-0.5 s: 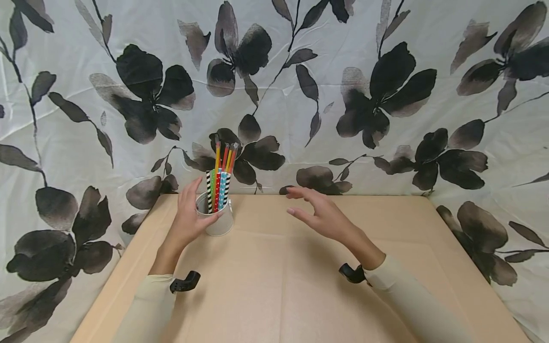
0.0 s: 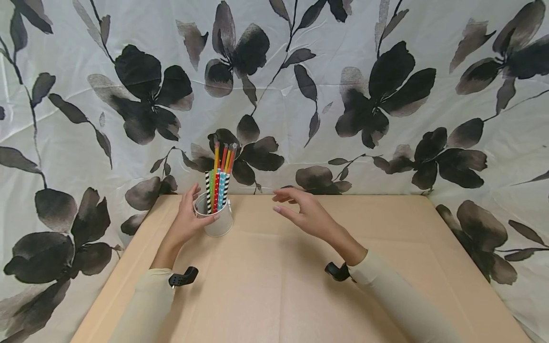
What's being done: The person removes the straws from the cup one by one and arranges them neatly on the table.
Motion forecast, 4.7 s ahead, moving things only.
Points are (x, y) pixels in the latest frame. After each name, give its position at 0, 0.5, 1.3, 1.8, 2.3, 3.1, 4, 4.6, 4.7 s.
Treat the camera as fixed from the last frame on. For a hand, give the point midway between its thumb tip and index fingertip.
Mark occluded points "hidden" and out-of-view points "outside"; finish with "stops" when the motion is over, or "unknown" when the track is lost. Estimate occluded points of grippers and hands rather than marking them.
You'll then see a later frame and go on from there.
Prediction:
right hand: (272, 202) (258, 200) (240, 194) (233, 191) (226, 185) (224, 182) (223, 180) (225, 168) (226, 165)

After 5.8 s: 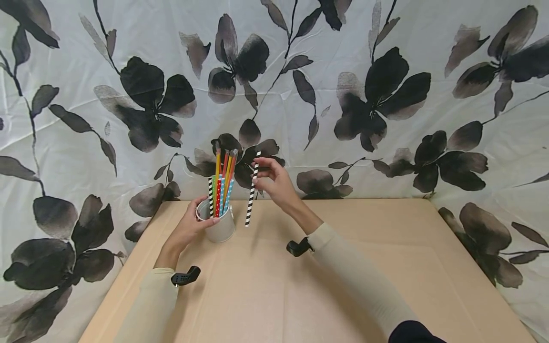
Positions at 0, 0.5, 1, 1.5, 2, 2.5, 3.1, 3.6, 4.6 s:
black and white striped straw: (252, 190) (262, 187) (261, 189) (264, 192) (261, 198) (258, 206) (254, 215) (250, 226) (248, 237)
right hand: (252, 171) (260, 169) (259, 173) (259, 175) (256, 181) (252, 191) (249, 201) (245, 212) (243, 224)

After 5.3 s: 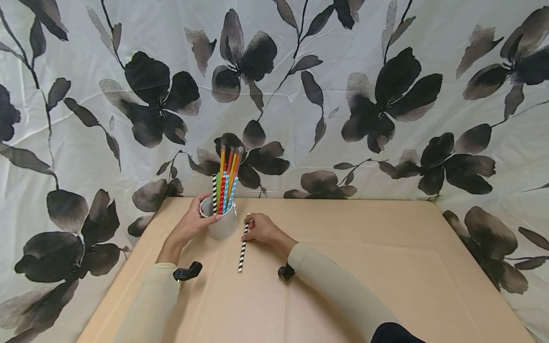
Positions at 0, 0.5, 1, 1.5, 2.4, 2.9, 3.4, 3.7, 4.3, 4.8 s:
blue polka-dot straw: (232, 192) (232, 192) (232, 192) (232, 192) (231, 194) (235, 191) (237, 186) (240, 182) (257, 200) (261, 213)
right hand: (241, 231) (241, 230) (243, 216) (239, 202) (227, 201) (233, 195) (239, 184) (244, 175) (254, 185) (257, 199)

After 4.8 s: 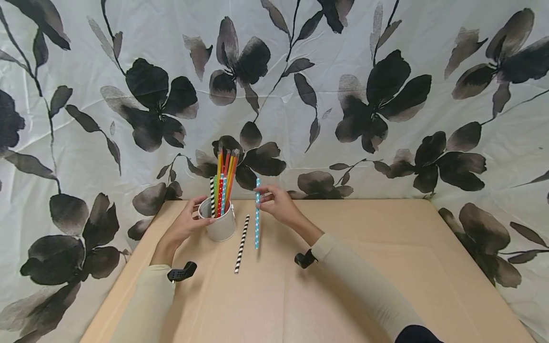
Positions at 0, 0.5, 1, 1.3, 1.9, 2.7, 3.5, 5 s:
blue polka-dot straw: (257, 213) (260, 229) (256, 238) (253, 243) (251, 245) stops
right hand: (253, 199) (256, 216) (253, 225) (250, 229) (247, 234) (248, 233) (245, 212) (227, 187)

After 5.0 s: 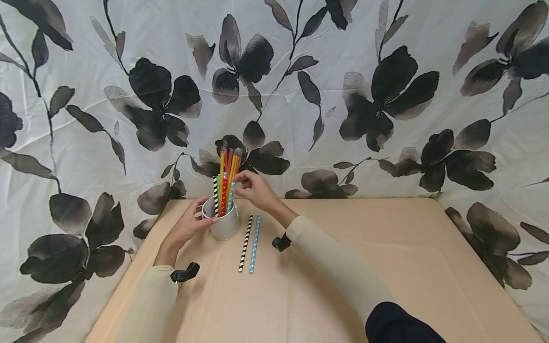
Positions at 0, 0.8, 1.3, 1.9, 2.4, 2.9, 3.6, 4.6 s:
blue polka-dot straw: (232, 195) (229, 200) (235, 187) (253, 175) (262, 186) (262, 207) (261, 240) (261, 244)
right hand: (231, 186) (224, 205) (230, 184) (252, 160) (260, 168) (259, 195) (258, 227) (259, 230)

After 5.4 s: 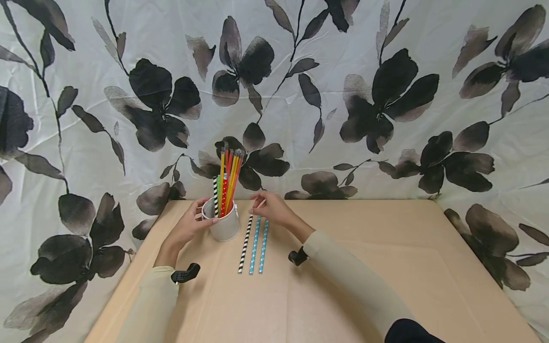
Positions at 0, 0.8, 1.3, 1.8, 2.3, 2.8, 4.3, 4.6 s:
red polka-dot straw: (224, 196) (224, 196) (227, 198) (232, 198) (235, 197) (235, 190) (270, 202) (275, 214)
right hand: (247, 206) (225, 190) (224, 191) (225, 197) (230, 203) (231, 188) (268, 189) (272, 202)

